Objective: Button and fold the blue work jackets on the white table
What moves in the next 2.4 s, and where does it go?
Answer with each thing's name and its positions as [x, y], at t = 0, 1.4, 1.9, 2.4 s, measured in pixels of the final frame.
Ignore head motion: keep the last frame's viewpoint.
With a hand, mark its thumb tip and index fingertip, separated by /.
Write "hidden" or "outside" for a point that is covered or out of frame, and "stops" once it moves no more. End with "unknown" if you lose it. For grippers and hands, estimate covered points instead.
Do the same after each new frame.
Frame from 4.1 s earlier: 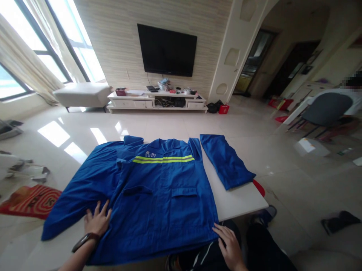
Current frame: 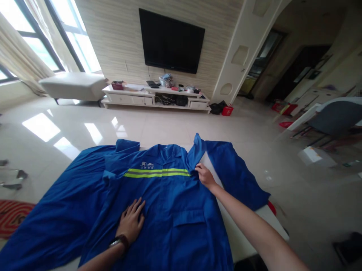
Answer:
blue work jacket with reflective stripe: [161, 207] [159, 215] [159, 215] [160, 212]
right hand: [199, 171]/[193, 171] [241, 134]/[244, 133] [245, 138]/[248, 136] [252, 156]/[257, 154]

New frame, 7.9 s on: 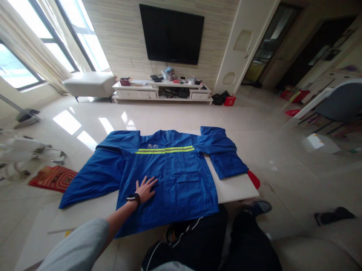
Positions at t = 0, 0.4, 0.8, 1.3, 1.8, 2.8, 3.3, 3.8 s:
left hand: [154, 193]/[159, 182] [148, 189]/[151, 180] [140, 189]/[143, 179] [139, 193]/[142, 182] [156, 171]/[158, 165] [159, 174]/[161, 166] stops

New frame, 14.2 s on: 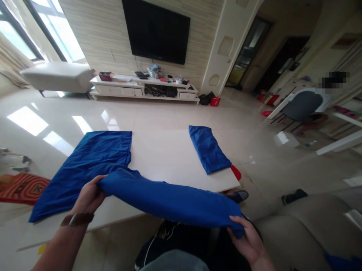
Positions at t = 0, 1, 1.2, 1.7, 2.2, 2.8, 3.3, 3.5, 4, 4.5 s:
blue work jacket with reflective stripe: [170, 200] [214, 147] stops
wide folded plain blue garment: [85, 166] [85, 166] [85, 166] [107, 173] [146, 170] [148, 164] stops
left hand: [110, 176]/[109, 175] [171, 150]/[168, 148] [140, 173]/[134, 168] [152, 175]/[145, 169] [153, 175]/[152, 168] [151, 171]/[149, 165] [151, 171]/[150, 165] [152, 172]/[150, 166] [153, 173]/[151, 167] [155, 173]/[153, 167]
right hand: [227, 216]/[232, 212] [210, 166]/[211, 167] [214, 172]/[215, 175] [221, 190]/[223, 190] [204, 162]/[206, 156] [202, 169]/[200, 163] [201, 166]/[199, 160] [202, 170]/[199, 163] [202, 172]/[199, 165] [198, 163]/[196, 157]

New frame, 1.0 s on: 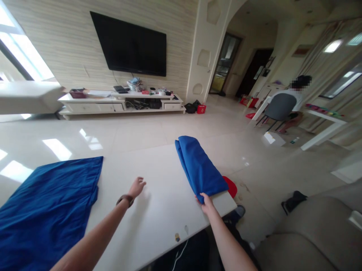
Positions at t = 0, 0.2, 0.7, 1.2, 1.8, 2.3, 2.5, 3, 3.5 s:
wide folded plain blue garment: [51, 207] [51, 207] [66, 219] [122, 205] [122, 198] stops
left hand: [147, 179]/[143, 177] [107, 217]/[99, 211] [125, 216]/[116, 207] [126, 216]/[125, 205] [125, 209]/[123, 200] [125, 209]/[124, 200] [125, 211]/[124, 202] [127, 212]/[125, 203] [130, 212]/[128, 203]
right hand: [200, 190]/[201, 190] [205, 197]/[207, 199] [216, 222]/[219, 220] [192, 183]/[194, 175] [191, 193]/[189, 184] [189, 189]/[187, 181] [192, 193]/[188, 185] [191, 196]/[188, 187] [187, 184]/[184, 177]

